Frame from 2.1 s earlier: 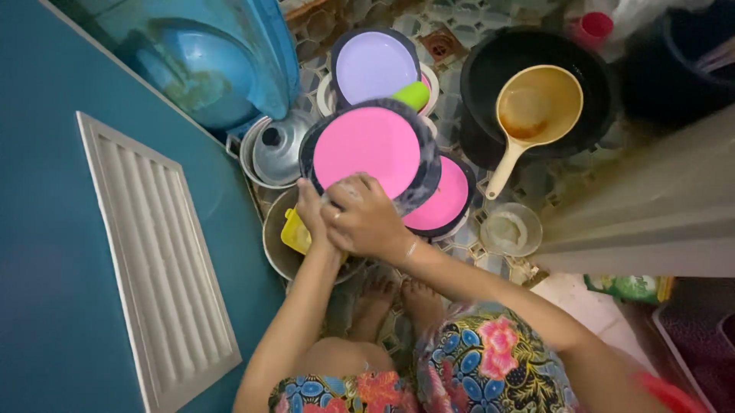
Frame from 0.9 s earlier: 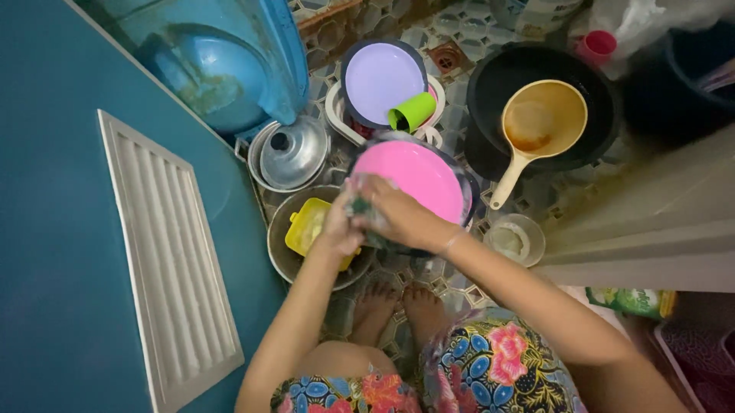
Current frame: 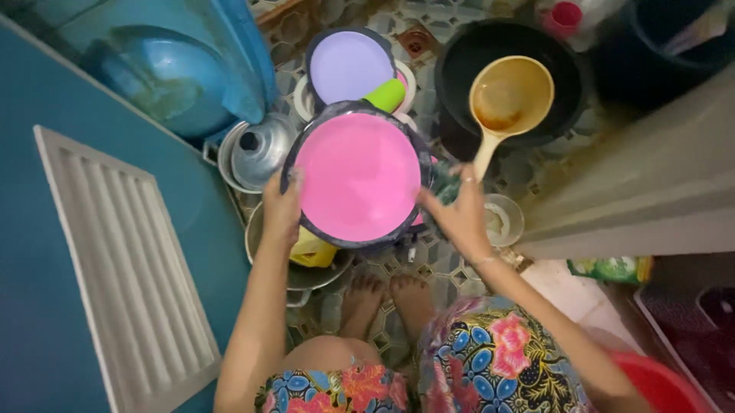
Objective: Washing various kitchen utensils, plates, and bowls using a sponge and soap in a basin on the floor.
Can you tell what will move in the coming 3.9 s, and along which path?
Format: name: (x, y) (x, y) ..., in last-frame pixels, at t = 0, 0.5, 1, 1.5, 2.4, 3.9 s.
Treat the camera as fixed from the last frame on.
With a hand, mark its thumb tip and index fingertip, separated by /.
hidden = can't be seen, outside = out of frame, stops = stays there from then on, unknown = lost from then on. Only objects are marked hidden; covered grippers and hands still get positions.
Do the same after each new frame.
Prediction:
pink plate with dark rim: (358, 176) (472, 276) (429, 256) (416, 236) (409, 225) (409, 225)
pink plate with dark rim: (421, 218) (411, 189) (406, 180) (395, 166) (384, 123) (402, 142)
green scouring sponge: (443, 184) (523, 303) (463, 294) (452, 261) (369, 158) (337, 173)
left hand: (304, 172)/(304, 167) (396, 225)/(394, 226) (399, 214)/(401, 214) (386, 208)/(383, 206) (351, 181)/(328, 152) (357, 200)/(356, 176)
right hand: (420, 193)/(443, 176) (511, 295)/(510, 299) (458, 272)/(455, 275) (443, 239)/(460, 255) (374, 163)/(366, 147) (352, 192)/(348, 168)

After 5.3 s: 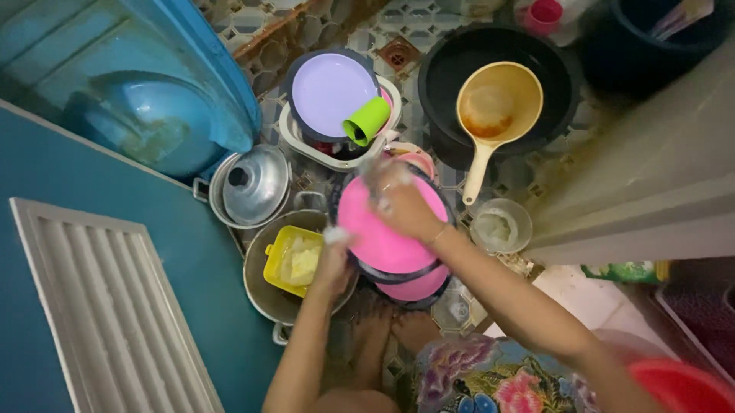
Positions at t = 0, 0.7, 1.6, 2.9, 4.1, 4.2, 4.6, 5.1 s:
pink plate with dark rim: (390, 224) (362, 192) (376, 220) (386, 213) (378, 211) (371, 206) (400, 219) (430, 263)
green scouring sponge: (373, 181) (435, 161) (346, 162) (335, 181) (347, 172) (380, 161) (492, 217) (439, 304)
left hand: (349, 236)/(352, 228) (305, 211)/(313, 209) (336, 222)/(336, 229) (323, 216)/(330, 215) (313, 206)/(331, 213) (305, 203)/(321, 210) (328, 216)/(340, 217) (411, 263)/(401, 248)
right hand: (372, 211)/(370, 184) (409, 156)/(410, 157) (338, 172)/(340, 167) (323, 193)/(328, 181) (340, 189)/(340, 172) (368, 144)/(371, 135) (460, 213)/(462, 203) (441, 304)/(429, 295)

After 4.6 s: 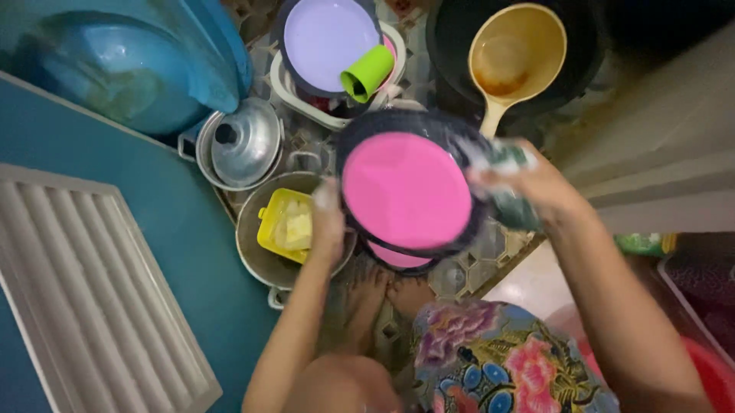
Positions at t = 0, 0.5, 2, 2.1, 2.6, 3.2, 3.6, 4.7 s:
pink plate with dark rim: (409, 187) (435, 235) (400, 233) stops
green scouring sponge: (510, 189) (444, 277) (430, 184) (427, 184) (409, 186) (383, 188) hidden hidden
small pink bowl: (423, 133) (423, 133) (398, 150) (395, 156) (367, 154) (321, 162) (329, 157) (350, 151)
clear plastic food container: (293, 226) (293, 226) (294, 225) (292, 226) (282, 205) (302, 189) (309, 186) (337, 176)
left hand: (331, 182)/(344, 183) (416, 234)/(406, 218) (294, 240)/(274, 241) (296, 239)/(264, 233) (290, 222)/(259, 208) (303, 200)/(282, 179) (315, 195)/(290, 172) (336, 185)/(312, 159)
right hand: (475, 183)/(478, 172) (445, 278)/(433, 268) (429, 194)/(420, 173) (432, 197)/(417, 178) (418, 192)/(399, 173) (390, 183)/(370, 177) (404, 180)/(382, 173) (409, 182)/(397, 171)

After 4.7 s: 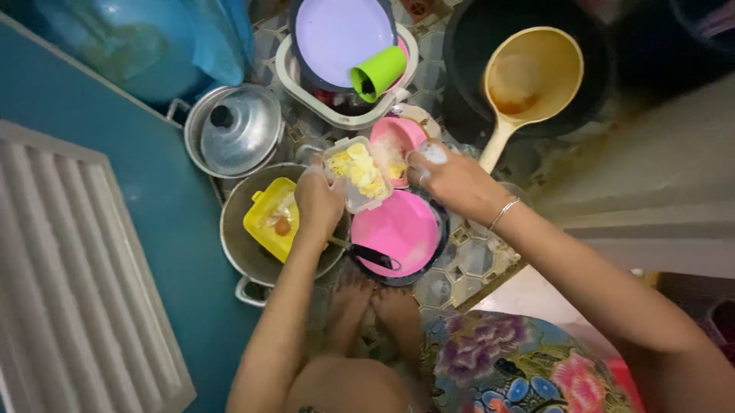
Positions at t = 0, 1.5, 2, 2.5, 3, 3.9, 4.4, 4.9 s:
green scouring sponge: hidden (425, 176) (443, 162) (464, 145) (455, 161) (470, 160) (427, 207) (411, 176)
small pink bowl: (397, 149) (406, 144) (417, 142) (381, 150) (373, 156) (393, 143) (409, 168) (377, 171)
clear plastic food container: (358, 173) (367, 171) (374, 169) (366, 177) (358, 173) (371, 185) (320, 142) (337, 134)
left hand: (342, 181)/(318, 153) (351, 177)/(330, 151) (357, 176)/(331, 149) (353, 174)/(338, 158) (347, 172)/(329, 155) (351, 189)/(341, 178) (301, 149)/(287, 136) (319, 131)/(303, 110)
right hand: (424, 184)/(412, 172) (437, 186)/(422, 179) (455, 188)/(432, 168) (423, 198)/(416, 186) (418, 209)/(414, 192) (426, 191)/(422, 172) (425, 196)/(420, 180) (392, 162)/(391, 148)

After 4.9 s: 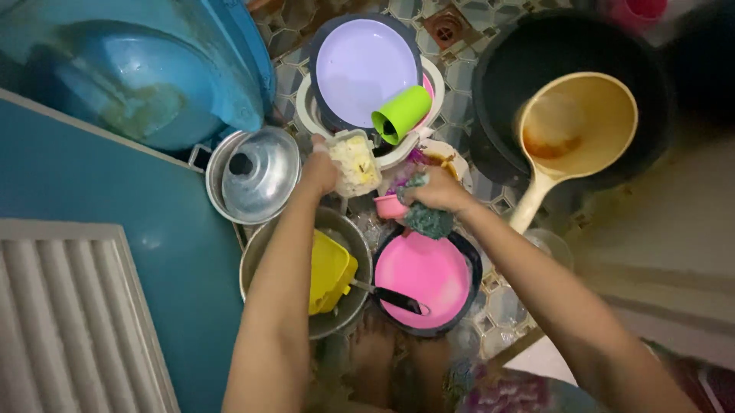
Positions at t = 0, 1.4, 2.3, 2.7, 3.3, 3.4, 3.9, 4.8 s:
green scouring sponge: (426, 212) (438, 209) (370, 176) (417, 247) (510, 236) (504, 242) (457, 245) (448, 235)
small pink bowl: (392, 206) (428, 165) (347, 148) (376, 206) (470, 258) (478, 263) (455, 264) (420, 239)
left hand: (334, 162)/(320, 143) (349, 163)/(349, 159) (313, 137)/(317, 136) (340, 189)/(370, 177) (445, 224)/(474, 234) (459, 229)/(486, 242) (444, 229)/(473, 242) (391, 213)/(416, 214)
right hand: (406, 198)/(406, 183) (433, 213)/(438, 194) (374, 157)/(362, 162) (400, 227)/(390, 213) (509, 243)/(525, 237) (501, 248)/(511, 233) (456, 244)/(459, 227) (436, 226)/(428, 218)

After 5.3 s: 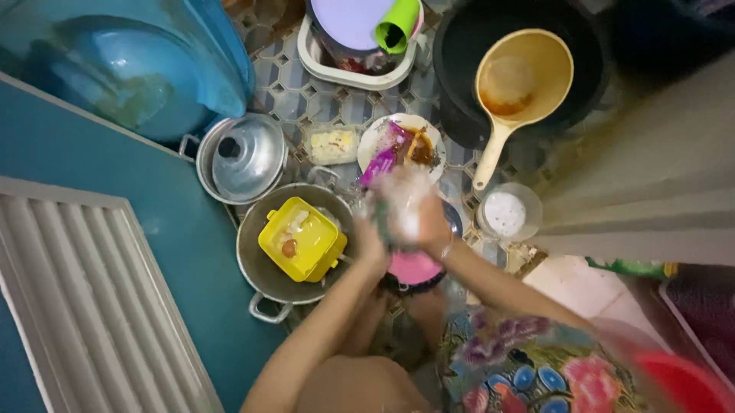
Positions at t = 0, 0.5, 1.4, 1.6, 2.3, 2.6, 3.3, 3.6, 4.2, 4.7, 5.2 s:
green scouring sponge: (385, 218) (409, 198) (411, 181) (373, 214) (395, 193) (395, 167) (409, 173) (418, 171) (377, 183) (382, 218) (392, 218)
small pink bowl: (390, 206) (386, 203) (396, 212) (392, 207) (379, 192) (397, 211) (380, 198) (385, 199) (366, 208) (389, 206) (394, 203)
left hand: (374, 195)/(389, 200) (358, 186)/(366, 188) (369, 183)/(394, 181) (364, 186)/(386, 184) (361, 173)/(376, 181) (373, 185)/(384, 192) (356, 181)/(373, 172) (357, 184)/(379, 180) (357, 185)/(390, 188) (369, 183)/(397, 184) (362, 186)/(392, 188)
right hand: (386, 211)/(384, 195) (397, 189)/(391, 171) (396, 190)/(398, 166) (367, 217)/(362, 186) (389, 186)/(394, 164) (384, 177)/(386, 175) (422, 154)/(409, 158) (425, 173)/(397, 177) (366, 232)/(373, 209) (367, 241)/(378, 218) (381, 242)/(375, 225)

